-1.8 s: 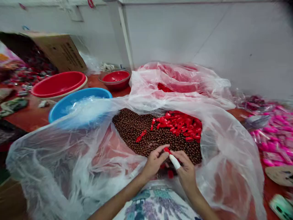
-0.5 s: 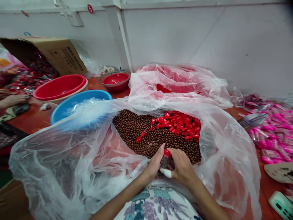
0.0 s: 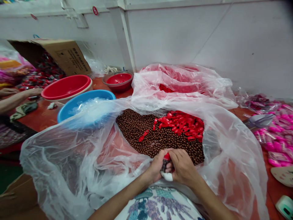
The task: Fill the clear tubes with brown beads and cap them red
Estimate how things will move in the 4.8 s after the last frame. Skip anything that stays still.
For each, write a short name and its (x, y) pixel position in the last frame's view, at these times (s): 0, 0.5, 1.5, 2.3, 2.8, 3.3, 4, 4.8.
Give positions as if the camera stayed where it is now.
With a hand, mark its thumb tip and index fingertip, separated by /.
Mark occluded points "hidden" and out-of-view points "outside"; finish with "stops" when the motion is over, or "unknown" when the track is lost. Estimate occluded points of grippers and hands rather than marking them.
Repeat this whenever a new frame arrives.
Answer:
clear plastic tube: (165, 164) (175, 173) stops
red cap: (167, 156) (175, 164) stops
clear plastic tube: hidden hidden hidden (161, 138) (167, 137) (163, 137) (160, 140) (155, 141)
left hand: (167, 150)/(175, 151) (151, 139)/(152, 138) unknown
right hand: (168, 169)/(166, 155) (177, 179)/(172, 158) (172, 141)/(159, 134) (188, 148)/(177, 139) (188, 149)/(177, 140) (186, 146)/(174, 137) (170, 138)/(162, 132) (162, 125)/(158, 123)

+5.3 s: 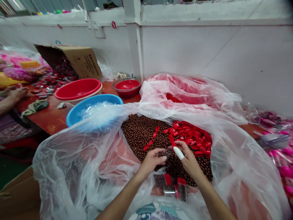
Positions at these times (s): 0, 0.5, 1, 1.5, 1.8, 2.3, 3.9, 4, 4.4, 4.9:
clear plastic tube: (166, 154) (168, 161) (168, 162) (167, 169) (165, 171) (165, 171) hidden hidden (175, 189) (175, 189)
red cap: (174, 144) (173, 156) (172, 154) (168, 161) (166, 162) (165, 162) hidden hidden (174, 179) (174, 179)
clear plastic tube: hidden hidden hidden hidden hidden hidden hidden hidden (156, 146) (165, 146)
left hand: (168, 159)/(167, 151) (172, 165)/(172, 157) (173, 164)/(173, 158) (163, 148)/(175, 156) (167, 155)/(173, 160) (166, 154)/(173, 160) (144, 119)/(143, 117) unknown
right hand: (175, 149)/(173, 144) (177, 155)/(172, 153) (174, 162)/(172, 151) (169, 176)/(169, 158) (170, 177)/(171, 157) (168, 178)/(168, 157) (174, 176)/(165, 168) (177, 173)/(166, 165) (187, 161)/(174, 151) (190, 162)/(178, 151)

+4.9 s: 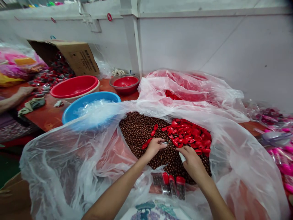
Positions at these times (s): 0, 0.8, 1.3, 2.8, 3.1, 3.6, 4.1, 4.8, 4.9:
clear plastic tube: (163, 144) (170, 145) (168, 145) (167, 156) (168, 158) (167, 166) (168, 176) (164, 178) (164, 178)
red cap: hidden (171, 132) (178, 140) (172, 152) (173, 153) (168, 157) (170, 168) (166, 170) (166, 170)
left hand: (167, 146)/(166, 142) (171, 149)/(171, 141) (167, 149)/(167, 141) (170, 161)/(168, 149) (172, 163)/(170, 150) (161, 149)/(171, 149) (168, 162)/(174, 152) (163, 157)/(174, 152) (163, 158)/(174, 152)
right hand: (189, 161)/(176, 149) (175, 136)/(172, 130) (179, 145)/(179, 139) (178, 158)/(180, 147) (173, 164)/(175, 146) (170, 170)/(169, 153) (176, 172)/(170, 163) (171, 177)/(166, 164) (171, 177)/(166, 165)

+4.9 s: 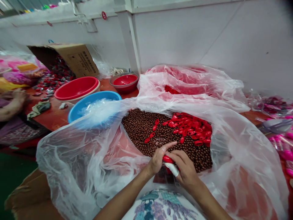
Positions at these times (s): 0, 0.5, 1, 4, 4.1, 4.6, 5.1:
clear plastic tube: hidden hidden hidden hidden hidden (141, 139) (153, 138)
red cap: hidden hidden hidden hidden hidden (161, 143) (186, 148)
right hand: (172, 165)/(167, 154) (173, 166)/(168, 155) (172, 162)/(169, 155) (174, 159)/(158, 151) (164, 152)/(151, 145) (167, 142)/(161, 142) (180, 148)/(180, 145)

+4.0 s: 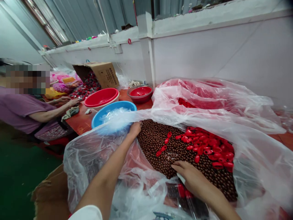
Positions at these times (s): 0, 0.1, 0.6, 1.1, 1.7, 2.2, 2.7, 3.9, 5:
clear plastic tube: hidden hidden (153, 150) (165, 151) (179, 153) (190, 164) (190, 168) (187, 179) (186, 186)
red cap: hidden hidden (174, 157) (204, 168) (198, 172) (198, 161) (195, 162) (190, 171) (187, 177)
right hand: (189, 179)/(171, 166) (178, 169)/(163, 159) (181, 158)/(174, 156) (195, 167)/(196, 164) (202, 178)/(196, 169) (200, 167)/(196, 156) (201, 171)/(196, 158) (188, 187)/(192, 166) (194, 187)/(188, 171)

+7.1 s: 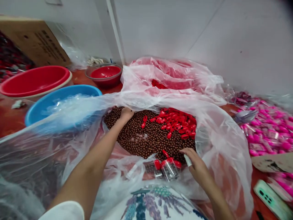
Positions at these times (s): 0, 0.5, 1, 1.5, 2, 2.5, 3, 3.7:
clear plastic tube: (170, 171) (170, 171) (167, 169) (163, 165) (164, 165) (162, 169) (161, 169) (165, 172)
red cap: (167, 161) (167, 161) (164, 156) (165, 153) (166, 155) (162, 159) (161, 161) (164, 164)
clear plastic tube: hidden (144, 129) (144, 137) stops
left hand: (134, 108)/(134, 105) (144, 132)/(147, 125) (157, 151)/(157, 143) (167, 160)/(169, 151) (163, 152)/(170, 160) (159, 151)/(165, 166) (161, 154)/(165, 165) (157, 183)/(157, 164)
right hand: (191, 165)/(179, 151) (167, 177)/(164, 149) (168, 166)/(167, 152) (166, 168)/(172, 144) (165, 168)/(167, 149) (168, 169)/(162, 154) (167, 170)/(160, 155) (172, 176)/(172, 156)

